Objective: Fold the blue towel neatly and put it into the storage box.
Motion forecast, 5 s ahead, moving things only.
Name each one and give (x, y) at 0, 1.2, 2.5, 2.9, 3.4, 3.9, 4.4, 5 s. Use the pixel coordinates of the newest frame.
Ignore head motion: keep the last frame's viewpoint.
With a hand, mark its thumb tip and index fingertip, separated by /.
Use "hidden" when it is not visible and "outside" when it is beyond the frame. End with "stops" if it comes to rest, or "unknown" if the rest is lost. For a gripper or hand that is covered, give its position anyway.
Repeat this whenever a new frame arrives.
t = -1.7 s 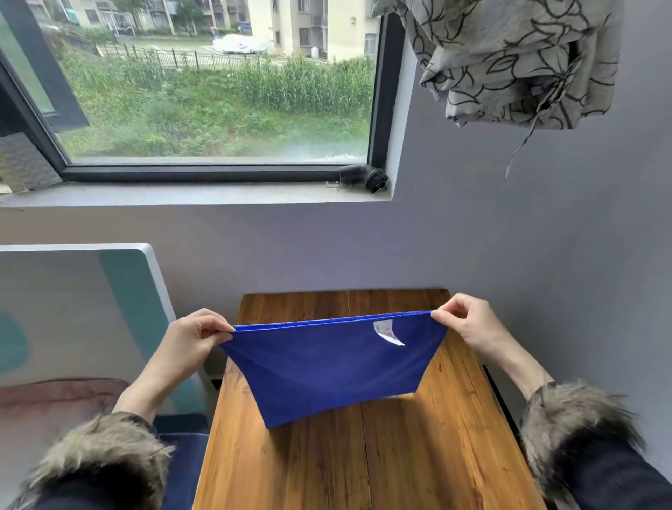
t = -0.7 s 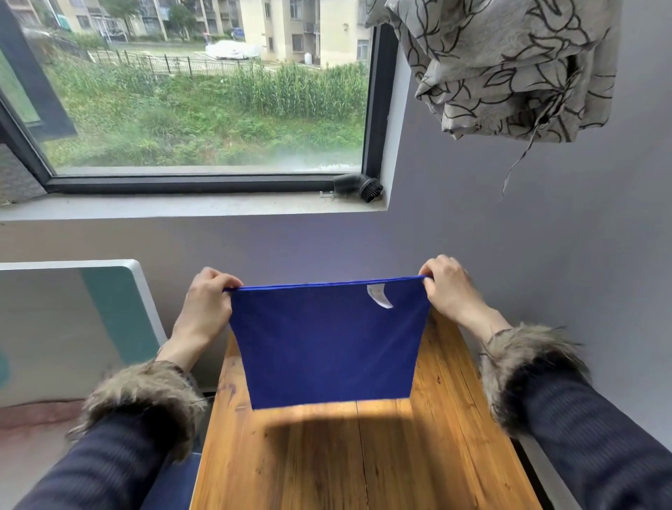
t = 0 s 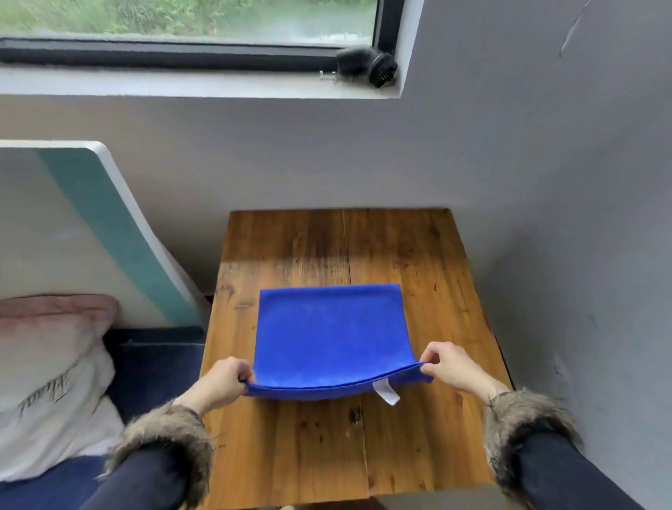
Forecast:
blue microfiber towel: (334, 342) (334, 350) (333, 346) (335, 350) (335, 350) (356, 343) (377, 340) (381, 345)
left hand: (240, 385)/(249, 386) (268, 310)/(268, 311) (256, 342)/(254, 330) (264, 341)/(255, 345) (268, 339)/(262, 336) (333, 322)/(331, 311) (403, 329)/(396, 319) (374, 330)/(375, 317)
right hand: (423, 367)/(422, 366) (399, 309)/(400, 312) (373, 320)/(386, 303) (347, 351)/(361, 330) (323, 354)/(335, 330) (372, 358)/(375, 334) (429, 373)/(418, 367) (408, 364)/(412, 362)

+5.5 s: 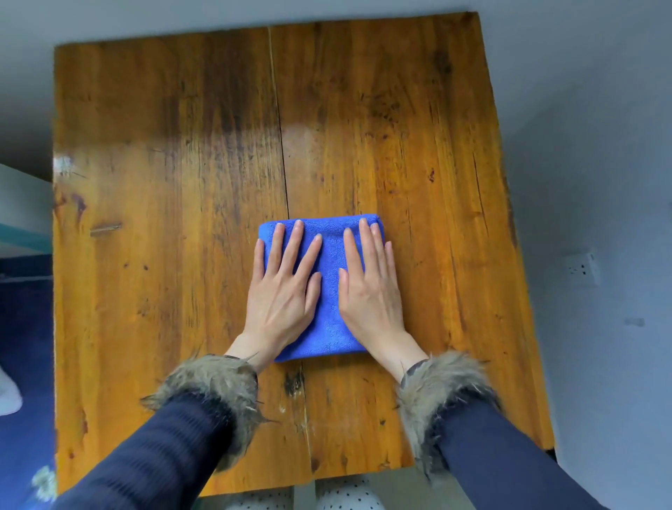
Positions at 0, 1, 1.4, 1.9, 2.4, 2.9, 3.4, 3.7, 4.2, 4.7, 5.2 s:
blue microfiber towel: (326, 286) (324, 284) (322, 288) (322, 294) (145, 429) outside outside outside outside outside outside
left hand: (314, 272)/(313, 235) (319, 315)/(316, 275) (262, 287)/(255, 267) (274, 291)/(271, 295) (66, 470)/(74, 452) outside outside outside outside outside outside
right hand: (346, 269)/(351, 233) (354, 307)/(359, 268) (375, 278)/(390, 263) (358, 270)/(361, 277) (182, 367)/(182, 367) outside outside outside outside outside outside

